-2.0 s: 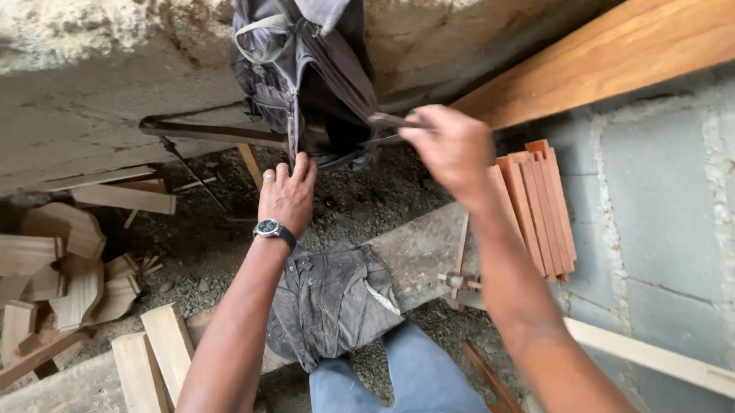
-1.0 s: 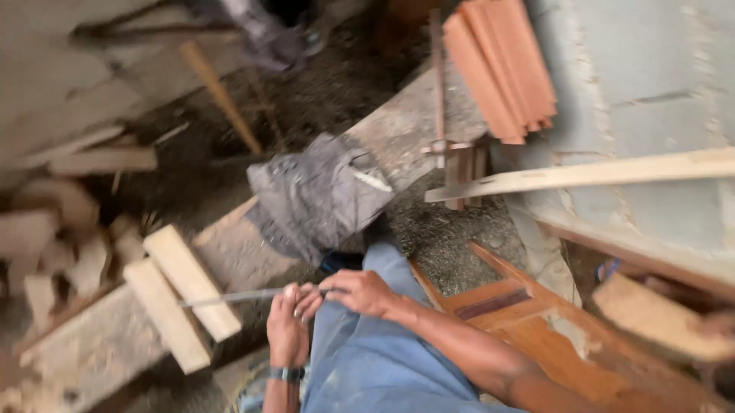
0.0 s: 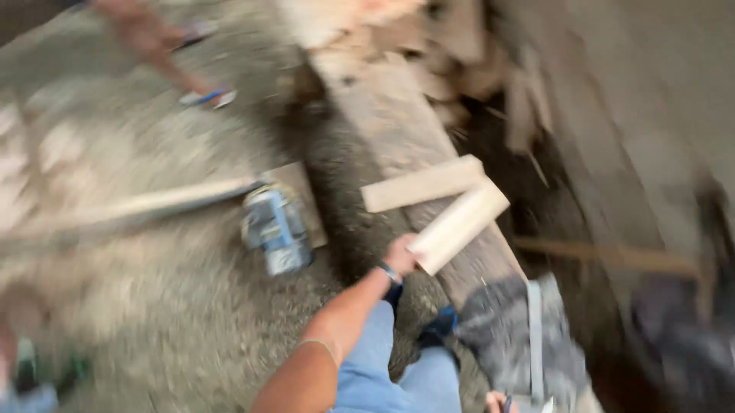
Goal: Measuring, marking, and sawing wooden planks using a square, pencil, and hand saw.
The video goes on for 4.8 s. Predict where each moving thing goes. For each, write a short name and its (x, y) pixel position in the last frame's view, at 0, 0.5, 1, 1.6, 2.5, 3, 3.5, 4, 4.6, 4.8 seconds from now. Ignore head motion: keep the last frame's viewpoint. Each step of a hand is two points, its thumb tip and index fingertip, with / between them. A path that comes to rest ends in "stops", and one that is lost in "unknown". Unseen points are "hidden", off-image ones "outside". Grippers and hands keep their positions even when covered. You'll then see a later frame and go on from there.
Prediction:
short pale wooden plank: (459, 226) (452, 312) (399, 310) outside outside outside outside outside outside outside
left hand: (426, 251)/(422, 237) (416, 341)/(415, 321) (371, 367)/(365, 335) outside outside outside outside outside outside outside

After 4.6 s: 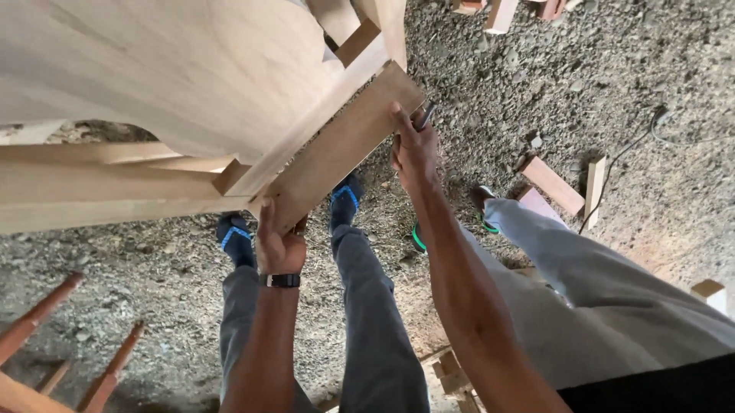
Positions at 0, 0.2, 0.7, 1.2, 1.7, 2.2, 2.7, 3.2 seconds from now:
dark marking pen: (424, 116) (430, 116) (438, 68) (440, 60) (441, 58) (446, 60) stops
short pale wooden plank: (339, 147) (337, 145) (338, 142) (340, 141) (341, 139) (345, 136) (351, 134) (352, 134)
right hand: (395, 109)/(406, 128) (403, 109)/(410, 131) (408, 74)/(404, 58) (398, 80)/(402, 58) (399, 76)/(401, 54) (412, 73)/(406, 56) (419, 75)/(413, 58) (418, 77)/(413, 61)

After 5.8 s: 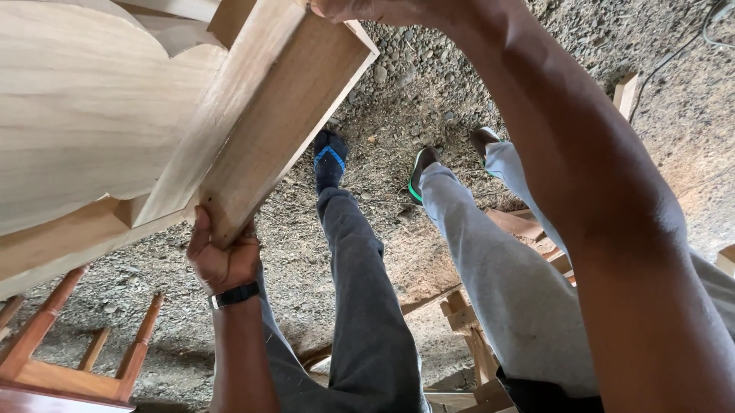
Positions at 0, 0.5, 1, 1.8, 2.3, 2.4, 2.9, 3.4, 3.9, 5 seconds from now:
dark marking pen: hidden hidden (354, 70) outside outside outside outside outside (366, 208) (181, 223)
short pale wooden plank: (284, 120) (287, 117) (279, 128) (276, 125) (278, 124) (278, 124) (278, 120) (276, 121) (268, 131) (274, 110)
left hand: (193, 211)/(206, 191) (198, 211)/(207, 189) (206, 208)/(209, 182) (190, 217)/(202, 190) (189, 215)/(203, 193) (189, 216)/(201, 193) (188, 214)/(201, 194) (187, 214)/(200, 195) (184, 214)/(197, 194) (215, 204)/(220, 183)

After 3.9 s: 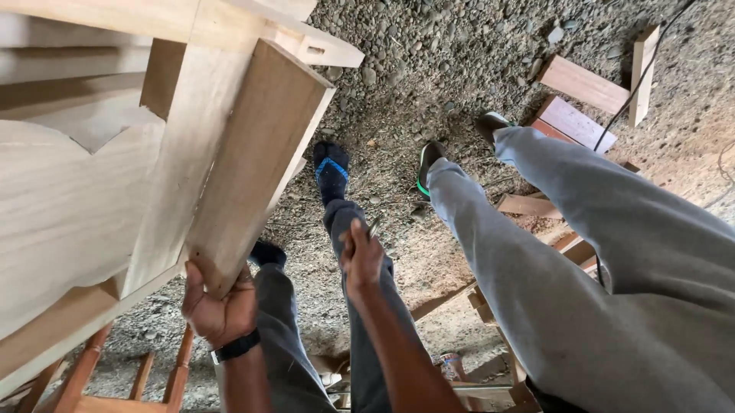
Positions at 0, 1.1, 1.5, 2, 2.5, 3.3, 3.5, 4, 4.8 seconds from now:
dark marking pen: (371, 227) (174, 288) (164, 292) (171, 287) (174, 285) (177, 280) (177, 281) (232, 300) outside
short pale wooden plank: (257, 166) (255, 151) (246, 164) (241, 170) (239, 172) (241, 172) (249, 168) (247, 246) outside
left hand: (183, 267)/(195, 243) (216, 248)/(217, 226) (213, 243)/(212, 227) (207, 245)/(207, 231) (208, 247)/(207, 233) (206, 247)/(203, 229) (212, 244)/(208, 227) (209, 307)/(212, 273) outside
right hand: (356, 224)/(348, 241) (167, 293)/(151, 283) (159, 296)/(138, 291) (165, 293)/(145, 286) (167, 291)/(148, 284) (171, 288)/(154, 284) (171, 289)/(155, 285) (206, 293)/(212, 279) outside

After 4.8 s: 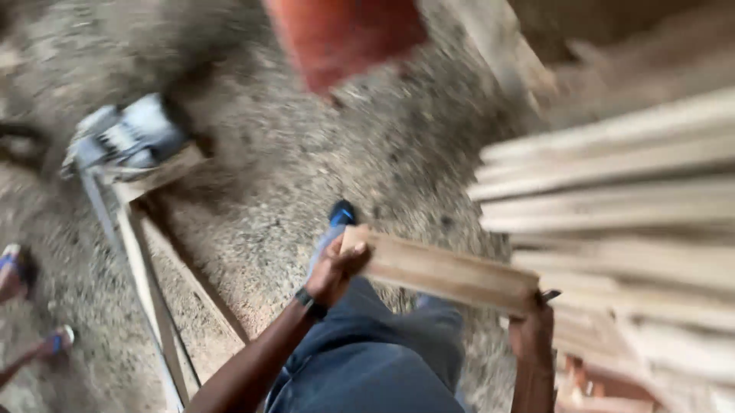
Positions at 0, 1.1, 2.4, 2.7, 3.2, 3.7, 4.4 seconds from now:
dark marking pen: (549, 296) outside outside outside outside outside outside
short pale wooden plank: (439, 272) outside outside outside outside outside outside
left hand: (359, 246)/(364, 232) outside outside outside outside outside outside
right hand: (532, 294)/(521, 280) outside outside outside outside outside outside

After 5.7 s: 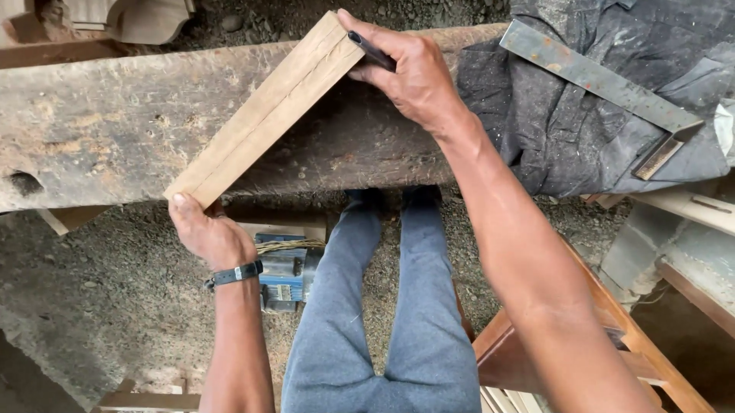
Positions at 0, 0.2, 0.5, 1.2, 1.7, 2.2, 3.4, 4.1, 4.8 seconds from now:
metal try square: (606, 83) (606, 83) (606, 83) (606, 83) (606, 83) (606, 83) (355, 83) (343, 90) (343, 91)
dark marking pen: (371, 50) (371, 49) (373, 28) (389, 33) (367, 46) (368, 41) (416, 122) (389, 115) (384, 116)
short pale wooden plank: (276, 119) (277, 118) (276, 119) (271, 133) (276, 148) (314, 117) (324, 132) (245, 211) (239, 214)
short pale wooden plank: (257, 104) (258, 103) (257, 104) (247, 115) (259, 132) (312, 83) (313, 115) (236, 197) (233, 199)
left hand: (174, 198)/(182, 186) (173, 198)/(185, 185) (174, 197)/(172, 183) (197, 204)/(186, 189) (228, 206)/(175, 194) (330, 122)/(290, 61) (342, 136)/(304, 104) (327, 141)/(335, 103) (332, 143)/(333, 103)
right hand: (353, 75)/(342, 16) (355, 71)/(340, 14) (357, 67)/(345, 6) (357, 87)/(352, 33) (353, 101)/(336, 40) (358, 95)/(340, 33) (387, 131)/(386, 137) (359, 123)/(348, 126) (358, 123)/(347, 125)

